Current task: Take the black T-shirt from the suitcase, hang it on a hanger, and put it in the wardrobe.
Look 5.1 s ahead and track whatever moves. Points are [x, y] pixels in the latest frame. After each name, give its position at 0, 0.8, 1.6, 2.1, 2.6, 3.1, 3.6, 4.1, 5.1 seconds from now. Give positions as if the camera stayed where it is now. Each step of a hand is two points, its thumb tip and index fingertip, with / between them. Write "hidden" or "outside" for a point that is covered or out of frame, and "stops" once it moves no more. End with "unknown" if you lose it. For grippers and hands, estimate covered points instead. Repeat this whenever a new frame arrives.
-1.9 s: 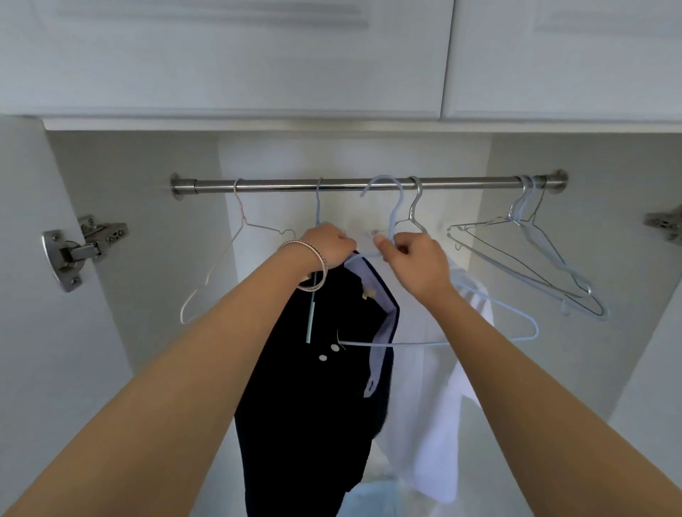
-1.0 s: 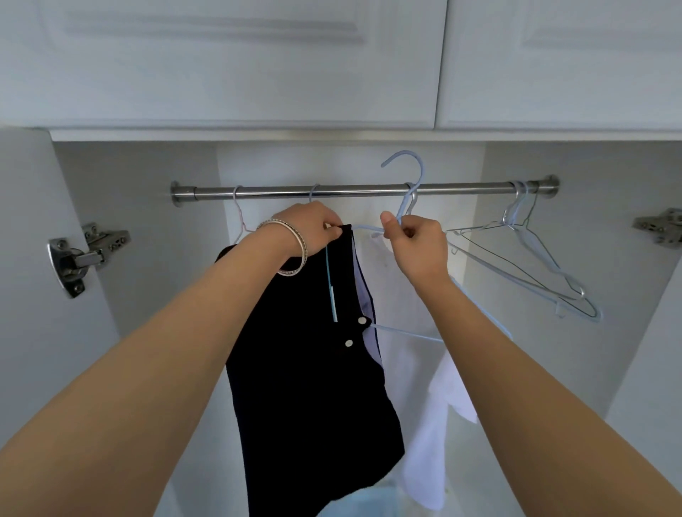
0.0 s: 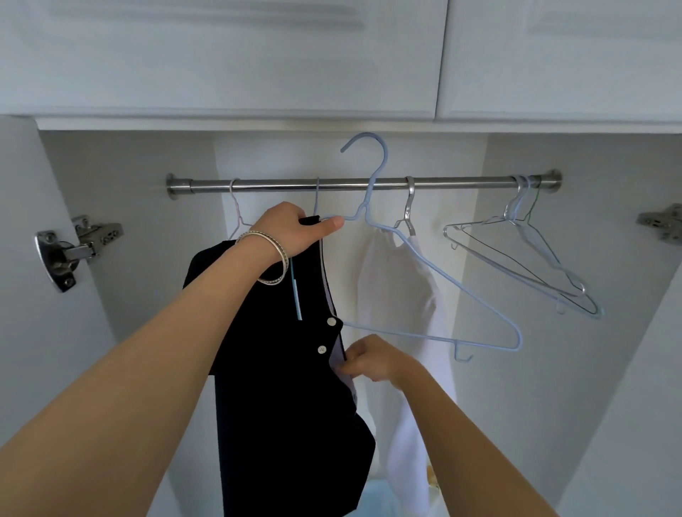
black polo T-shirt: [286, 378] [322, 388] [314, 381] [323, 382] [343, 391] [331, 392] [319, 409] [363, 399] [455, 392]
light blue hanger: [369, 222] [319, 238] [321, 222] [321, 223] [322, 234] [306, 248] [335, 281] [342, 237] [489, 247]
left hand: [342, 217]/[297, 229] [286, 255]/[298, 258] [281, 229]/[293, 230] [273, 231]/[285, 230] [287, 248]/[299, 242] [285, 255]/[299, 251] [343, 257]/[341, 273] [351, 223]/[358, 231] [388, 232]/[379, 251]
right hand: [343, 368]/[348, 375] [445, 325]/[438, 314] [452, 308]/[443, 300] [457, 306]/[451, 298] [487, 299]/[491, 286] [454, 276]/[449, 284] [387, 286]/[389, 287] [385, 272]/[393, 279] [533, 273]/[534, 278]

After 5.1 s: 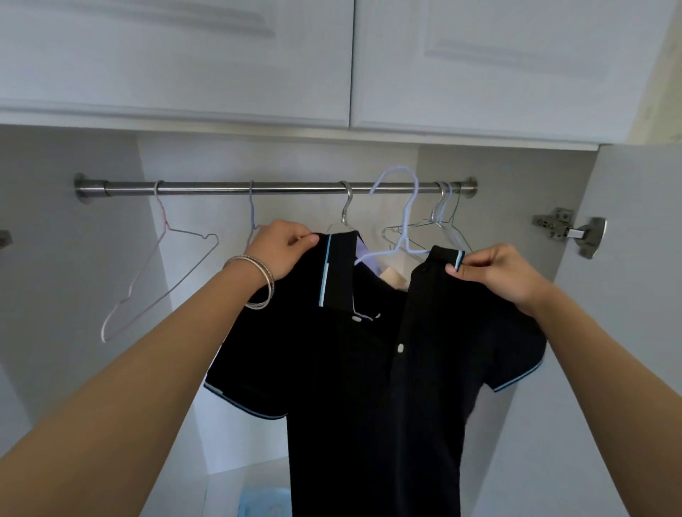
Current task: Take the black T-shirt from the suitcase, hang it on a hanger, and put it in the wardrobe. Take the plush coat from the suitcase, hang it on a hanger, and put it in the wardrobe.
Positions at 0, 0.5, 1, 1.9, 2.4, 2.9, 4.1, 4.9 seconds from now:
black polo T-shirt: [378, 384] [396, 381] [370, 376] [319, 335] [275, 340] [283, 324] stops
light blue hanger: [404, 247] [406, 232] [390, 226] [300, 208] [270, 219] [285, 243] stops
left hand: [316, 234]/[309, 254] [343, 255]/[333, 272] [328, 238]/[323, 244] [311, 253]/[315, 243] [288, 251]/[298, 246] [412, 311]/[426, 314] unknown
right hand: [445, 270]/[446, 274] [452, 262]/[456, 259] [464, 277]/[452, 272] [340, 244]/[332, 244] [303, 270]/[293, 262] [411, 337]/[402, 337] unknown

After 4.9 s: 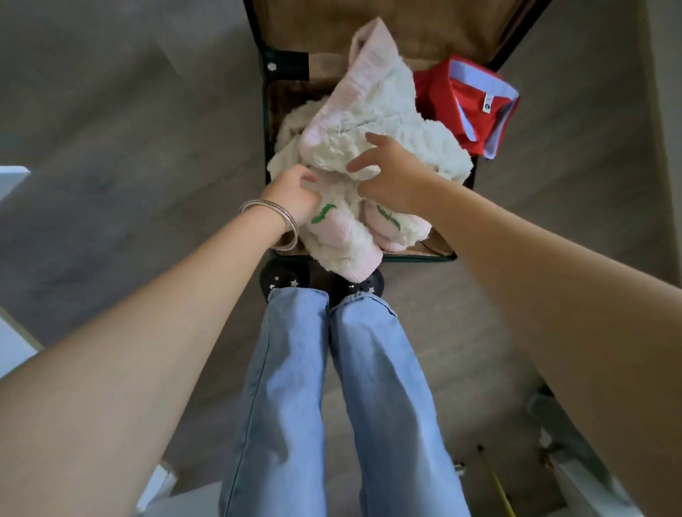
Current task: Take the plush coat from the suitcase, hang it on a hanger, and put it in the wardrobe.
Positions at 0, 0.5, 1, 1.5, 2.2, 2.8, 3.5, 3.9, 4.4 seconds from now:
cream and pink plush coat: [357, 149] [350, 158] [345, 188] hidden hidden hidden hidden hidden hidden
left hand: [313, 195]/[316, 172] [315, 198]/[316, 159] [320, 172]/[344, 102] unknown
right hand: [362, 181]/[347, 160] [358, 185]/[358, 172] [363, 137]/[398, 149] unknown

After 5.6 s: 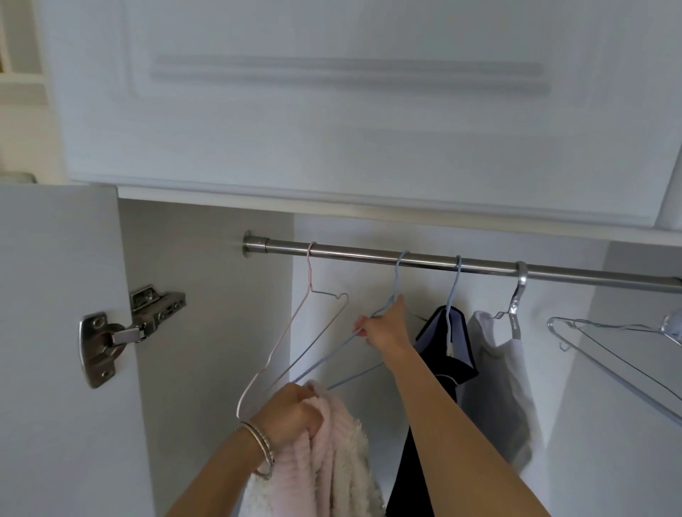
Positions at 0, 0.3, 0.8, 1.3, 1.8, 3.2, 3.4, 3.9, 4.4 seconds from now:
cream and pink plush coat: [320, 464] [298, 486] outside outside outside outside outside outside outside
light blue hanger: [390, 305] [390, 293] [427, 313] [512, 444] outside outside outside outside outside
left hand: [312, 431]/[313, 434] [297, 455]/[300, 460] [316, 455]/[318, 461] [318, 463]/[324, 492] [333, 510]/outside outside outside outside [365, 487]/outside
right hand: [354, 322]/[390, 295] [366, 310]/[402, 273] [426, 315]/[414, 329] [530, 469]/[505, 457] outside [586, 509]/outside outside outside outside

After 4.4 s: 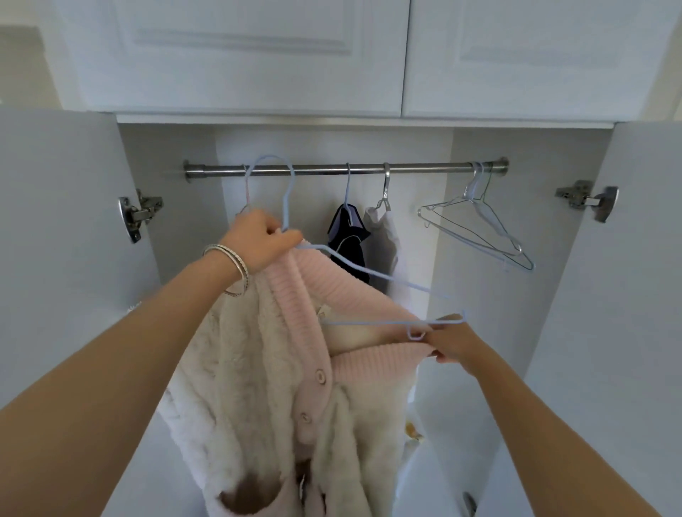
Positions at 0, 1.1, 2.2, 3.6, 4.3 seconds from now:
cream and pink plush coat: [298, 389] [360, 384] [328, 361] [297, 270] [281, 332]
light blue hanger: [293, 242] [350, 246] [324, 244] [289, 184] [284, 200]
left hand: [295, 232]/[268, 241] [355, 233]/[338, 252] [285, 259]/[288, 257] [300, 229]/[299, 225] [323, 288]/[324, 287]
right hand: [417, 340]/[426, 347] [369, 257]/[372, 261] [335, 251]/[360, 252] [298, 220]/[299, 212] [330, 279]/[324, 276]

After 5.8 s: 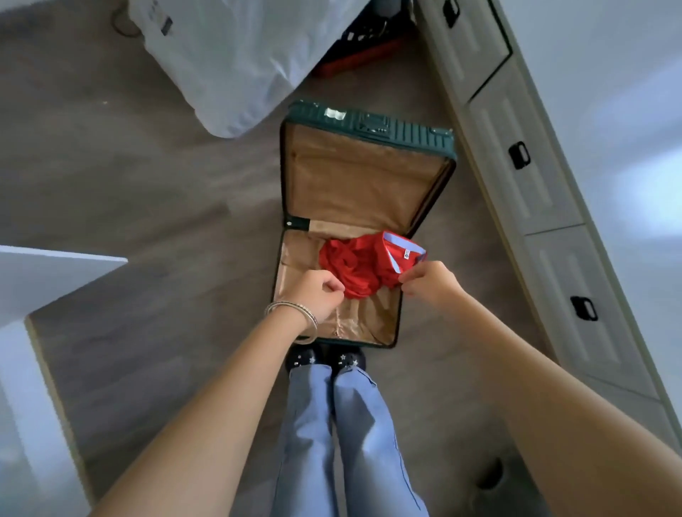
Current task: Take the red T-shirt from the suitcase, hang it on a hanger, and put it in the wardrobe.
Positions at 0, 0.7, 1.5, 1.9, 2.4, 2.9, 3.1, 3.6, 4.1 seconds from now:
red polo T-shirt: [364, 263] [374, 264] [379, 254] [368, 245] [343, 194] hidden hidden hidden hidden
left hand: [340, 291]/[348, 291] [378, 265]/[384, 253] [372, 253]/[383, 245] [384, 210]/[414, 206] [272, 39]/[343, 59] unknown
right hand: [408, 290]/[397, 284] [388, 278]/[385, 266] [377, 265]/[376, 266] [388, 246]/[393, 248] [429, 90]/[448, 80] unknown

